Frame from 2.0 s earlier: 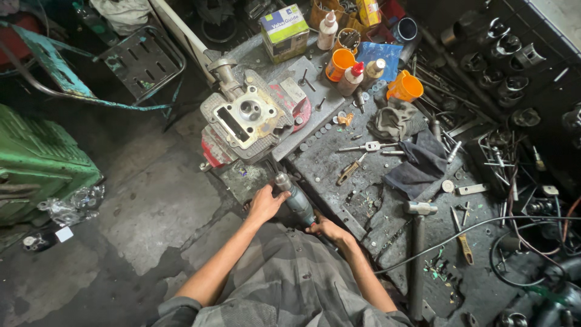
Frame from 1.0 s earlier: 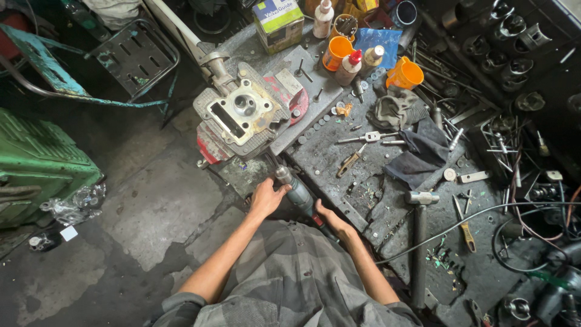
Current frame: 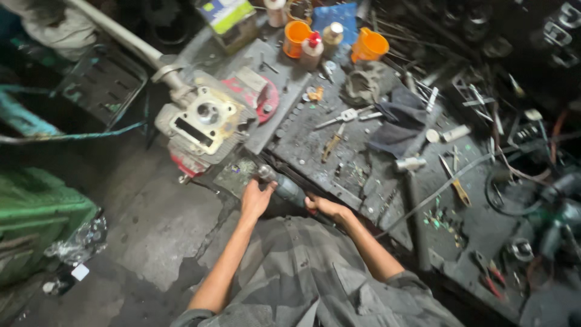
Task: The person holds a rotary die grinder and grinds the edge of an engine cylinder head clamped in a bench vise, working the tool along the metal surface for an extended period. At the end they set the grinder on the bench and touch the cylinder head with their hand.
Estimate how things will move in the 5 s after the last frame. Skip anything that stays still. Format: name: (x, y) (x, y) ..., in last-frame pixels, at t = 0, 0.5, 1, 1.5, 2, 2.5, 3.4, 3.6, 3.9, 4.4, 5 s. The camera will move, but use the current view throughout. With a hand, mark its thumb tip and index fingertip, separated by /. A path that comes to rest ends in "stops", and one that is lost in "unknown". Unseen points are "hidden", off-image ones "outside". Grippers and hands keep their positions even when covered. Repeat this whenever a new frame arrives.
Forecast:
right hand: (294, 198)/(296, 203) (300, 202)/(300, 188) (304, 203)/(301, 190) (303, 201)/(301, 186) (302, 202)/(300, 187) (302, 202)/(301, 189) (302, 189)/(298, 193) (301, 185)/(300, 186) (299, 188)/(294, 184) (297, 199)/(295, 184) (300, 200)/(298, 187)

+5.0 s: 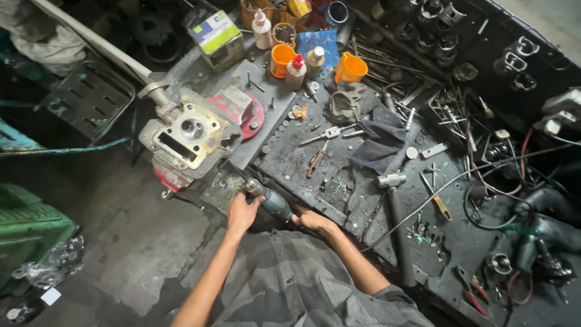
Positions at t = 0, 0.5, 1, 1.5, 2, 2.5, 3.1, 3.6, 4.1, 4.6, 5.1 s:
left hand: (267, 194)/(253, 183) (266, 192)/(254, 183) (266, 194)/(248, 185) (266, 194)/(247, 190) (266, 195)/(249, 183) (270, 192)/(268, 182) (271, 190)/(263, 176) (269, 189)/(257, 170) (265, 182)/(261, 183) (252, 164)/(255, 176) (257, 162)/(257, 178)
right hand: (283, 215)/(281, 202) (283, 216)/(286, 199) (281, 217)/(281, 202) (282, 217)/(280, 201) (283, 216)/(283, 201) (271, 227)/(282, 204) (280, 221)/(277, 202) stops

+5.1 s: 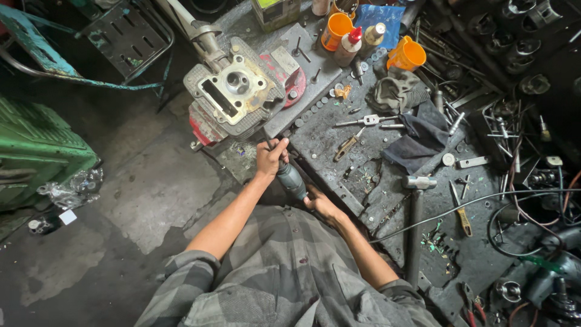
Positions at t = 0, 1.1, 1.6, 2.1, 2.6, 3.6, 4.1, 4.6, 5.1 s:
left hand: (290, 133)/(286, 148) (292, 171)/(288, 156) (292, 170)/(288, 157) (292, 170)/(287, 156) (290, 168)/(287, 157) stops
right hand: (297, 197)/(296, 179) (302, 199)/(298, 179) (304, 197)/(301, 178) (302, 198)/(300, 180) (301, 198)/(299, 178) (304, 181)/(299, 180) (304, 179)/(303, 175) (296, 193)/(297, 177) (300, 194)/(302, 177)

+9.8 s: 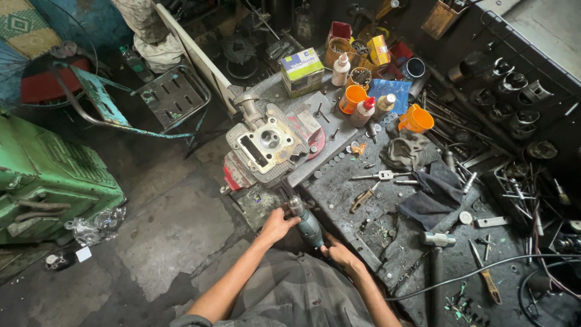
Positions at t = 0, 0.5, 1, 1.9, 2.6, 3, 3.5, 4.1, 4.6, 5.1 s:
left hand: (305, 217)/(303, 204) (305, 217)/(303, 204) (305, 217)/(303, 204) (304, 216)/(301, 203) (305, 215)/(298, 204) (304, 216)/(301, 204) (306, 219)/(303, 205) (303, 219)/(300, 204) (304, 219)/(300, 203) (307, 217)/(291, 185)
right hand: (316, 246)/(317, 226) (314, 245)/(315, 225) (314, 246)/(313, 225) (314, 246)/(313, 225) (310, 247)/(314, 223) (314, 238)/(314, 228) (306, 250)/(331, 226) (315, 239)/(314, 232) (315, 243)/(314, 229) (315, 242)/(313, 227)

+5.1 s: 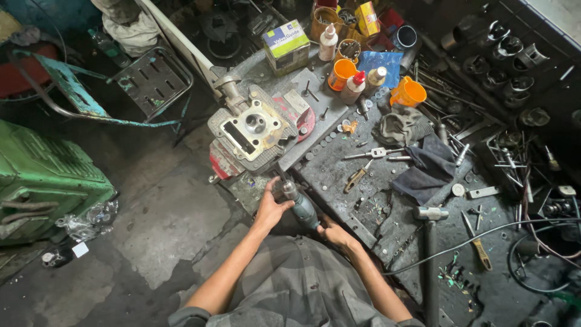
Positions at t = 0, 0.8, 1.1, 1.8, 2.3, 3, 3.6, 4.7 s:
left hand: (300, 199)/(282, 168) (300, 201)/(281, 171) (299, 200)/(281, 169) (301, 198)/(286, 171) (301, 198)/(288, 174) (284, 163)/(284, 154) (285, 165)/(282, 154) (285, 166)/(285, 159)
right hand: (309, 223)/(307, 209) (312, 225)/(311, 211) (311, 224)/(309, 208) (311, 223)/(313, 206) (307, 232)/(305, 232) (307, 236)/(299, 226) (305, 234)/(308, 231) (311, 236)/(310, 234)

